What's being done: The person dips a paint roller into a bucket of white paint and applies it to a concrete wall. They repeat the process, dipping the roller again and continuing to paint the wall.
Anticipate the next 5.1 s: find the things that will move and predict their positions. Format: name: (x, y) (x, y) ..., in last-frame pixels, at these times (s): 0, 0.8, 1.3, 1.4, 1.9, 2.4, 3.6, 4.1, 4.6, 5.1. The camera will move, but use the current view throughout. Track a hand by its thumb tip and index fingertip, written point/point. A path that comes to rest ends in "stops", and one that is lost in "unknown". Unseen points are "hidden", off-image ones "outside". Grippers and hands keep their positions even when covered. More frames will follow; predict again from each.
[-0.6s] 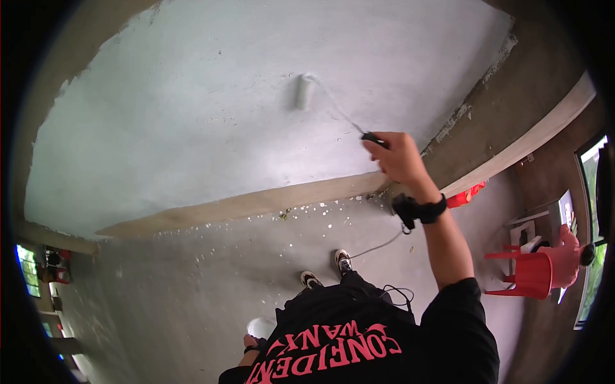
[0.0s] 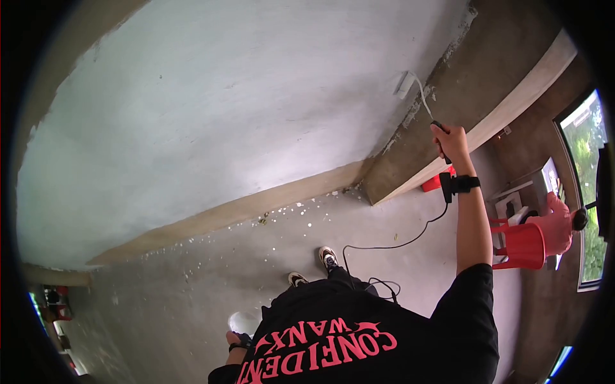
small paint roller with black handle: (423, 100) (215, 146) (178, 163) (203, 153) (363, 124) (369, 124) (289, 118) (419, 102) (390, 109) (234, 140)
small white paint bucket: (244, 324) (251, 329) (264, 351) (264, 351) (249, 333) (236, 317) (258, 347) (240, 318) (248, 324) (256, 342)
left hand: (235, 328)/(236, 332) (243, 337)/(243, 341) (253, 356)/(255, 358) (253, 357)/(255, 357) (236, 339)/(237, 342) (224, 325)/(225, 328) (222, 342)/(227, 345) (227, 327)/(229, 329) (232, 327)/(236, 330) (245, 348)/(248, 349)
right hand: (431, 127)/(433, 138) (244, 172)/(253, 170) (206, 183)/(213, 179) (235, 179)/(241, 175) (381, 153)/(383, 163) (379, 154)/(381, 163) (325, 143)/(327, 140) (435, 130)/(437, 139) (408, 140)/(411, 147) (266, 167)/(270, 165)

